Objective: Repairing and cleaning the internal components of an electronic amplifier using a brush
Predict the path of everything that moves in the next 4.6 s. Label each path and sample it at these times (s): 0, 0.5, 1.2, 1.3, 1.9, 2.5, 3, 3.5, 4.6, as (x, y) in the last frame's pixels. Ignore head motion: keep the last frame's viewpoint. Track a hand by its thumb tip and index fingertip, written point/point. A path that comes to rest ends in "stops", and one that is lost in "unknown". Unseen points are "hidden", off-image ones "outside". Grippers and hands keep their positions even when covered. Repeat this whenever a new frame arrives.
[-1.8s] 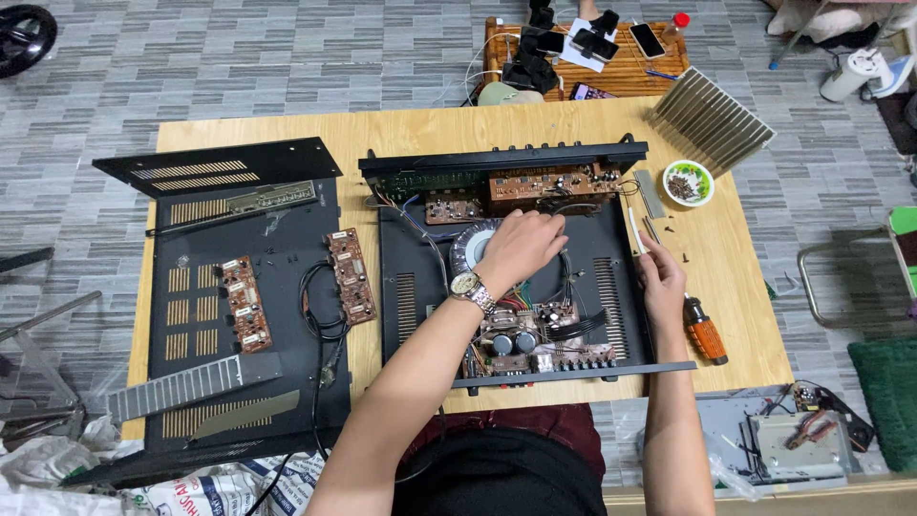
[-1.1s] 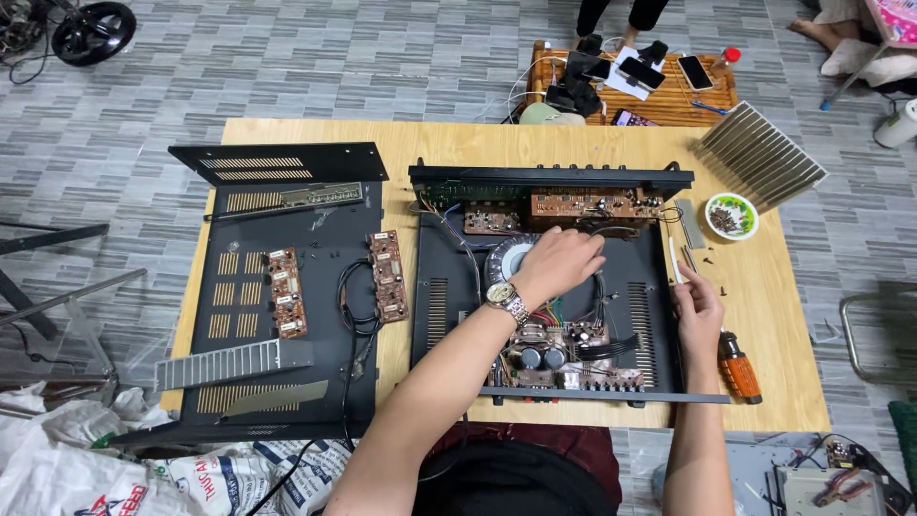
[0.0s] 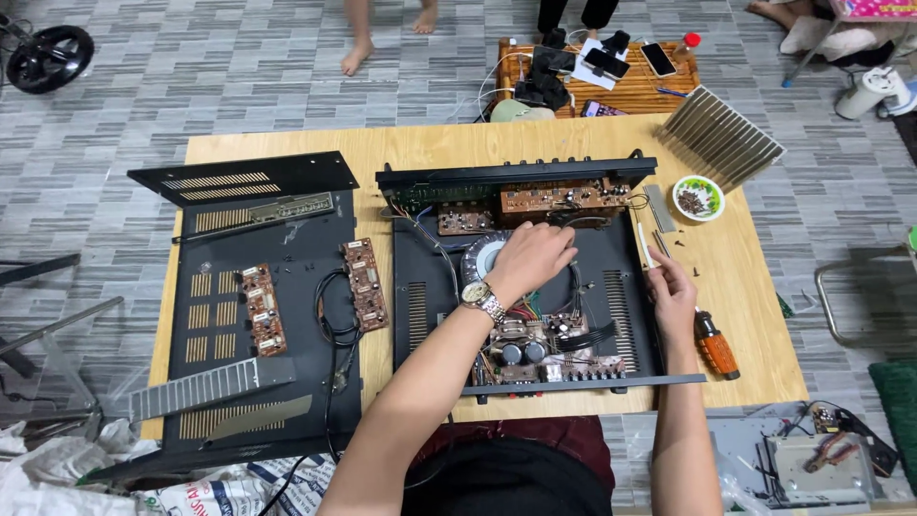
small white-handled brush: (642, 236) (642, 236) (643, 235) (640, 233) (650, 238) (650, 226) (650, 229) (660, 258) (630, 218)
right hand: (652, 268)/(653, 248) (653, 268)/(653, 247) (651, 268)/(652, 248) (651, 265)/(652, 247) (667, 263)/(662, 248) (665, 253)/(660, 242) (664, 256)/(658, 245) (698, 286)/(694, 271) (650, 248)/(643, 229)

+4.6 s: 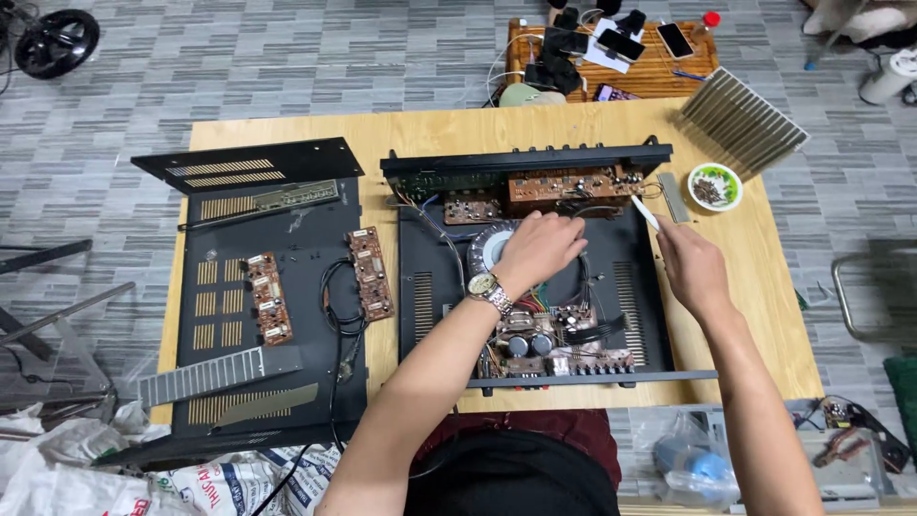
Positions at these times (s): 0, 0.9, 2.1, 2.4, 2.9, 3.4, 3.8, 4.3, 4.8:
small white-handled brush: (640, 206) (631, 210) (617, 213) (632, 232) (623, 222) (600, 209) (612, 215) (625, 223) (600, 207)
right hand: (661, 237)/(654, 218) (646, 241)/(641, 223) (638, 243)/(632, 227) (657, 261)/(648, 245) (648, 247)/(642, 233) (624, 234)/(614, 218) (639, 238)/(632, 226) (651, 247)/(642, 234) (625, 231)/(616, 215)

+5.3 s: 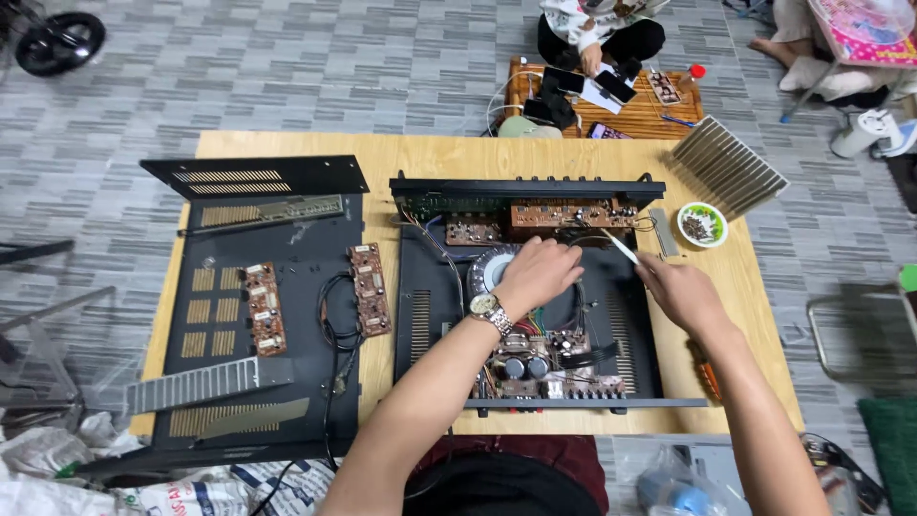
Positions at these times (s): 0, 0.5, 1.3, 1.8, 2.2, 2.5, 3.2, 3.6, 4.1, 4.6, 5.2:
small white-handled brush: (622, 247) (674, 285) (518, 201) (475, 226) (473, 231) (480, 227) stops
left hand: (580, 273)/(574, 262) (581, 272)/(571, 264) (519, 200)/(517, 200) (483, 234)/(476, 238) (486, 220)/(478, 242) (484, 232)/(491, 232) (485, 227)/(500, 219) (484, 221)/(472, 234) (483, 223)/(475, 243) (482, 223)/(472, 237) (479, 228)/(475, 235)
right hand: (641, 271)/(637, 261) (698, 313)/(700, 305) (506, 235)/(502, 233) (460, 294)/(463, 290) (462, 294)/(467, 292) (462, 291)/(468, 290) (465, 290)/(476, 294) (466, 287)/(473, 292) (465, 288)/(469, 288) (467, 294)/(477, 293) (470, 294)/(475, 291)

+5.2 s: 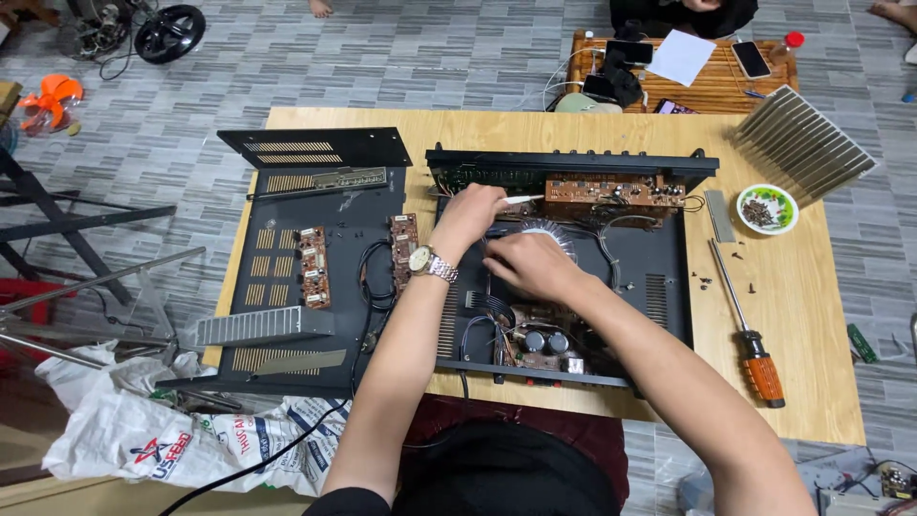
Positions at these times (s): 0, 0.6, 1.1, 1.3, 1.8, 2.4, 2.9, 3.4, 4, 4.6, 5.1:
small white-handled brush: (513, 199) (519, 197) (535, 195) (527, 200) (535, 203) (533, 203) (540, 201) (534, 200) (521, 198) (524, 210) (521, 210)
left hand: (507, 202)/(504, 209) (513, 199)/(507, 211) (528, 202)/(532, 197) (511, 203)/(516, 208) (528, 204)/(530, 214) (525, 205)/(530, 214) (536, 207)/(538, 208) (525, 205)/(527, 207) (509, 201)/(504, 212) (515, 208)/(514, 220) (508, 211)/(504, 221)

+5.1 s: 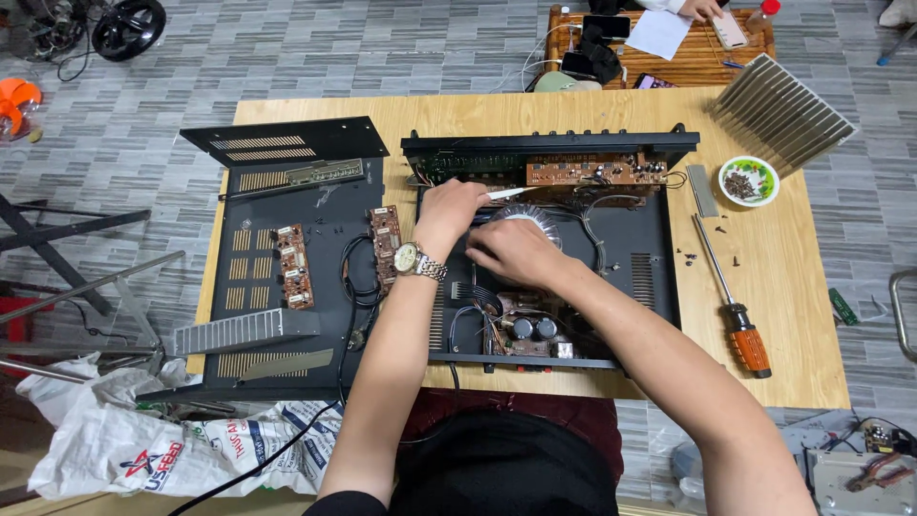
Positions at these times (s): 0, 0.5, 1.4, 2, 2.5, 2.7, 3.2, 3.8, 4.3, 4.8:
small white-handled brush: (502, 193) (523, 191) (518, 187) (514, 187) (514, 187) (506, 190) (507, 184) (486, 182) (483, 184) (481, 188)
left hand: (489, 195)/(486, 206) (514, 191)/(512, 200) (513, 190)/(501, 194) (509, 191)/(497, 194) (507, 191)/(497, 196) (495, 195)/(490, 204) (497, 191)/(491, 196) (470, 189)/(467, 188) (458, 192)/(461, 194) (463, 194)/(461, 200)
right hand: (471, 253)/(476, 252) (472, 255)/(483, 254) (471, 255)/(486, 253) (472, 254)/(484, 251) (471, 253)/(478, 251) (471, 252)/(476, 251) (469, 250)/(474, 250) (442, 282)/(416, 258) (434, 287)/(407, 257) (430, 294)/(401, 253)

